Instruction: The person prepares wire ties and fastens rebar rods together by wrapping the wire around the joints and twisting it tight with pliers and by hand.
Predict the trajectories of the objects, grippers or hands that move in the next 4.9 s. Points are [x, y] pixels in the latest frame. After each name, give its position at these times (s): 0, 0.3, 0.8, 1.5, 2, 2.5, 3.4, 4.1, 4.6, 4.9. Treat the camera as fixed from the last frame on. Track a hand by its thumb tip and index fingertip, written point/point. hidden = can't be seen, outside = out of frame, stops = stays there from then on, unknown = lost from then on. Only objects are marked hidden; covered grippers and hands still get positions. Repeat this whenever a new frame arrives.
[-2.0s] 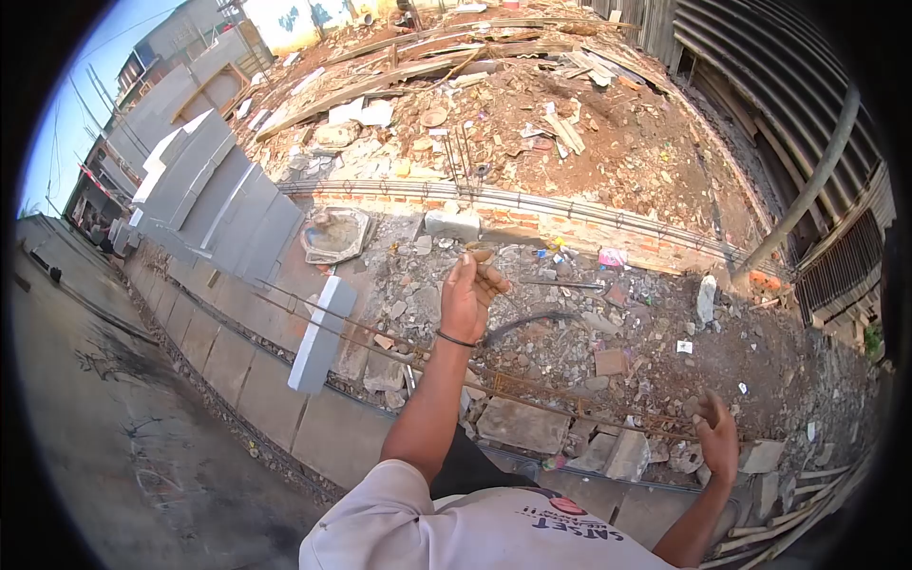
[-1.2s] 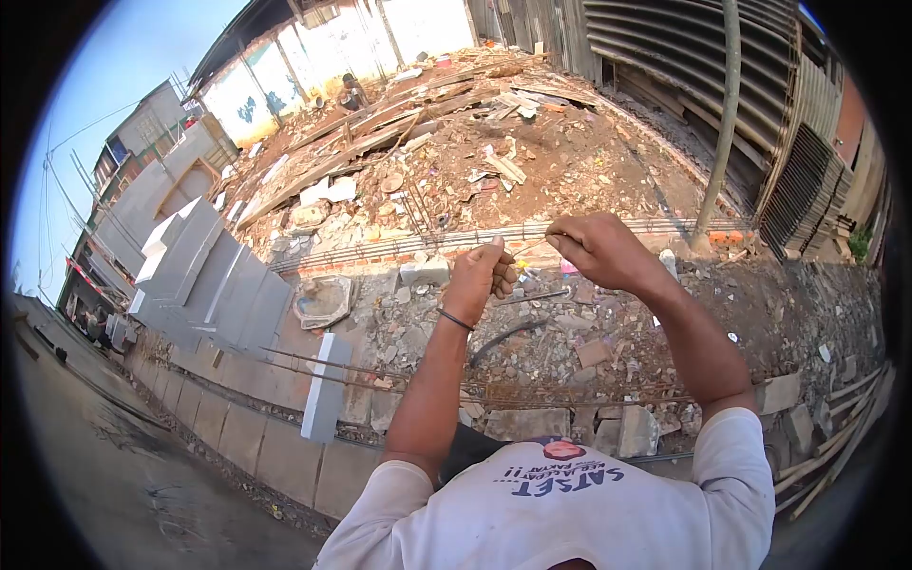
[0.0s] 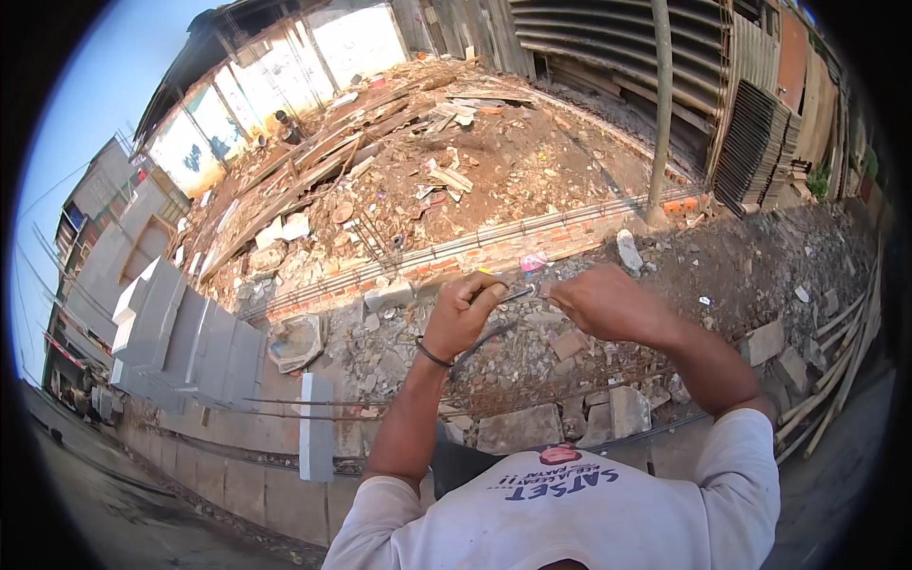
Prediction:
thin tie wire: [527, 295] [515, 321] [501, 307] [498, 347] [491, 360] [500, 344] [484, 353] [487, 325] [480, 312] [468, 350]
left hand: [499, 290]/[501, 289] [487, 308]/[489, 302] [473, 326]/[476, 319] [480, 341]/[482, 334] [470, 328]/[472, 319] [488, 330]/[485, 330] [468, 333]/[468, 330] [473, 348]/[474, 345] [459, 332]/[459, 334] [462, 327]/[463, 327]
right hand: [565, 304]/[571, 299] [556, 317]/[560, 312] [527, 334]/[538, 328] [522, 389]/[535, 386] [518, 388]/[526, 382] [517, 374]/[525, 367] [499, 368]/[519, 368] [492, 311]/[514, 330] [495, 305]/[519, 309] [470, 374]/[490, 368]

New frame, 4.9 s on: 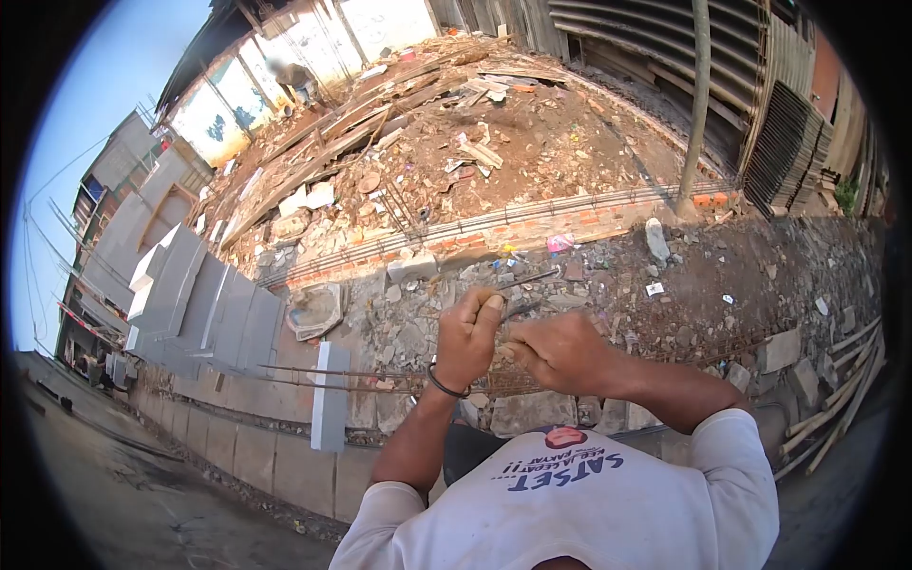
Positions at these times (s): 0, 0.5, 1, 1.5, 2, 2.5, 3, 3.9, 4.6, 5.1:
thin tie wire: [503, 326] [519, 304] [524, 319] [520, 331] [522, 321] [515, 325] [515, 322] [521, 345] [532, 345] [529, 327]
left hand: [497, 301]/[498, 301] [509, 307]/[511, 304] [507, 304]/[512, 302] [511, 309]/[511, 306] [515, 328]/[512, 327] [505, 333]/[501, 316] [499, 334]/[505, 303] [497, 353]/[514, 367] [525, 357]/[521, 354] [518, 339]/[537, 330]
right hand: [504, 352]/[525, 347] [538, 306]/[543, 313] [542, 331]/[545, 326] [529, 353]/[527, 340] [537, 328]/[527, 315] [529, 335]/[523, 334] [537, 327]/[532, 333] [537, 346]/[533, 339] [540, 343]/[542, 349] [546, 324]/[545, 328]

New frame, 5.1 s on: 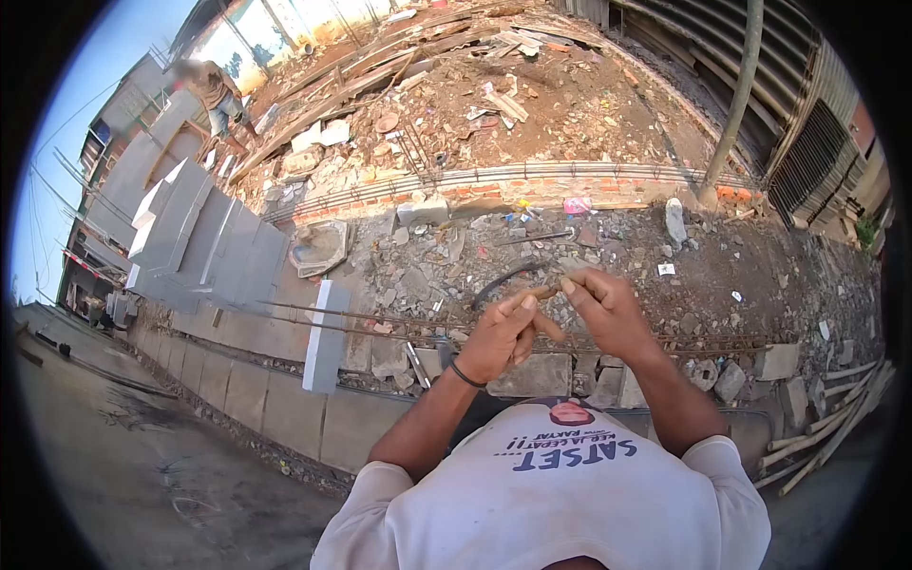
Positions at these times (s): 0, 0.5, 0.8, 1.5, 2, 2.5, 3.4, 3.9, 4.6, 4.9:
thin tie wire: [547, 289] [552, 297] [559, 288] [494, 267] [588, 298] [498, 287] [489, 322] [447, 323] [431, 336] [411, 341]
left hand: [534, 300]/[554, 293] [536, 299]/[552, 288] [539, 296]/[554, 286] [377, 217]/[382, 223] [418, 197]/[404, 181] [417, 230]/[443, 237] [310, 268]/[316, 268] [286, 286]/[292, 280] [292, 353]/[298, 355] [269, 342]/[275, 343]
right hand: [566, 288]/[564, 293] [572, 303]/[564, 301] [578, 284]/[576, 298] [625, 311]/[624, 321] [607, 313]/[608, 323] [564, 332]/[568, 339] [666, 377]/[663, 372] [658, 347]/[658, 339] [672, 285]/[661, 282] [698, 291]/[687, 292]

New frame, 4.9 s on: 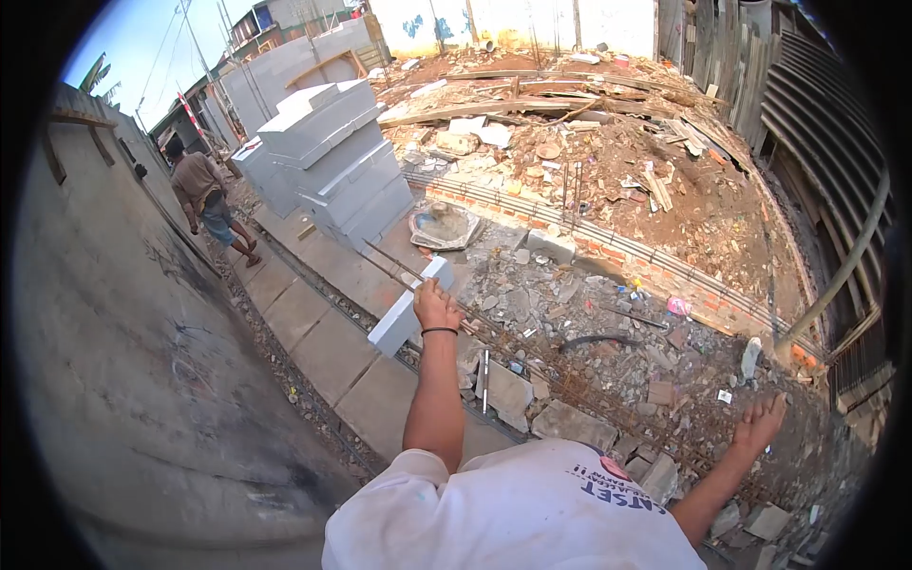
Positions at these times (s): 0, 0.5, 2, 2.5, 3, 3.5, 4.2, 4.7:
thin tie wire: [598, 342] [610, 306] [535, 316] [540, 317] [552, 326] [618, 377] [627, 436] [595, 434]
left hand: [429, 279]/[437, 282] [583, 275]/[598, 276] [481, 219]/[485, 218] [490, 223]/[488, 230] [498, 229]/[504, 229] [599, 332]/[605, 337] [622, 414]/[622, 421] [554, 365]/[549, 362]
right hand: [784, 392]/[777, 391] [626, 338]/[621, 339] [584, 392]/[591, 398] [592, 408]/[593, 402] [604, 420]/[603, 409] [633, 412]/[626, 419] [632, 453]/[631, 454] [596, 442]/[595, 446]

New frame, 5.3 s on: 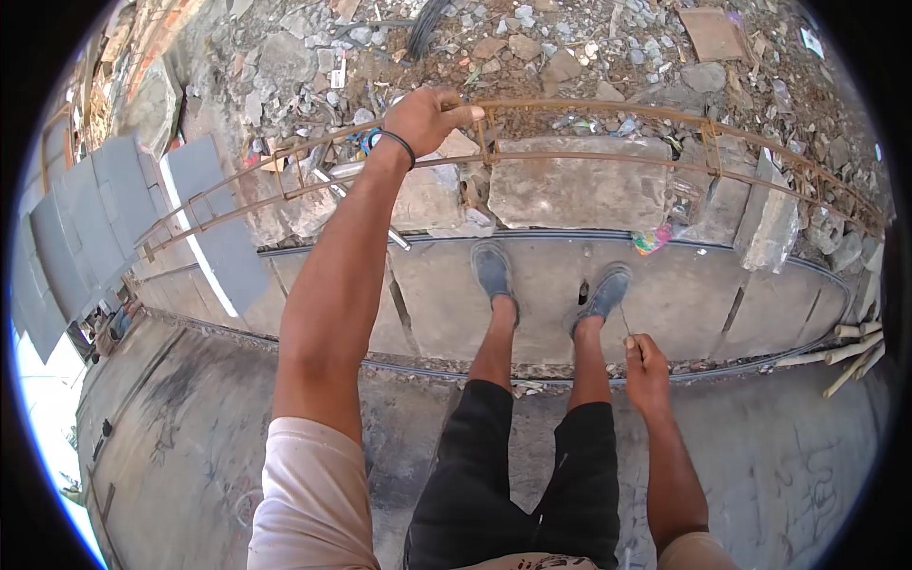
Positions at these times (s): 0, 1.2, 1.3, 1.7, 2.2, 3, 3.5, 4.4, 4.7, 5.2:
thin tie wire: [626, 322] [575, 338] [579, 348] [655, 455] hidden hidden hidden hidden hidden hidden
long steel pliers: [356, 205] [348, 217] [361, 244] [667, 398] [811, 435] [839, 338] [836, 310] [848, 322] [843, 323] [852, 324]
long rusty rebar cage: [563, 131] [600, 114] [600, 114] [600, 114] [600, 114] [681, 126] [679, 124] [668, 131] stops
left hand: [484, 110]/[463, 113] [373, 239]/[375, 251] [378, 267]/[380, 281] [631, 439]/[628, 438] [765, 467]/[768, 443] [831, 202]/[811, 199] [834, 203]/[808, 197] [832, 200]/[814, 203] [838, 204]/[817, 210] [831, 198]/[810, 191]
right hand: [633, 341]/[630, 346] [582, 359]/[586, 361] [586, 369]/[592, 365] [660, 467]/[664, 459] [792, 454]/[784, 449] [825, 339]/[821, 346] [827, 322]/[818, 328] [838, 322]/[834, 331] [836, 319]/[828, 323] [845, 315]/[840, 314]

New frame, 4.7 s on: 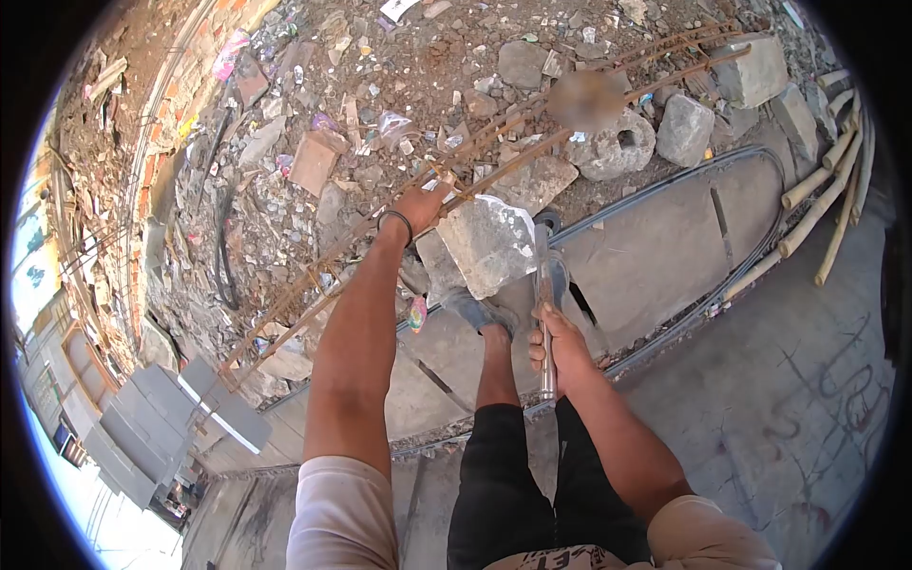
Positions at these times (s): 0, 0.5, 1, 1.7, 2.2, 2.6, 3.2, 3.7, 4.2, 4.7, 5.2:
long steel pliers: [546, 311] [542, 310] [522, 324] [498, 301] [488, 312] [461, 291] [463, 288] [511, 304] [473, 310] [447, 297] [479, 230]
left hand: [454, 182]/[439, 219] [448, 183]/[439, 198] [437, 186]/[428, 217] [436, 187]/[422, 217] [440, 189]/[425, 212] [443, 194]/[419, 208] [443, 190]/[414, 201] [440, 191]/[424, 198] [439, 193]/[421, 200] [439, 192]/[426, 210] [439, 195]/[423, 224]
right hand: [541, 308]/[533, 320] [548, 295]/[531, 304] [530, 293]/[511, 300] [503, 285]/[485, 295] [493, 295]/[477, 304] [476, 269]/[457, 283] [469, 277]/[454, 294] [512, 293]/[497, 304] [472, 288]/[452, 298] [449, 293]/[427, 310] [492, 249]/[498, 236]

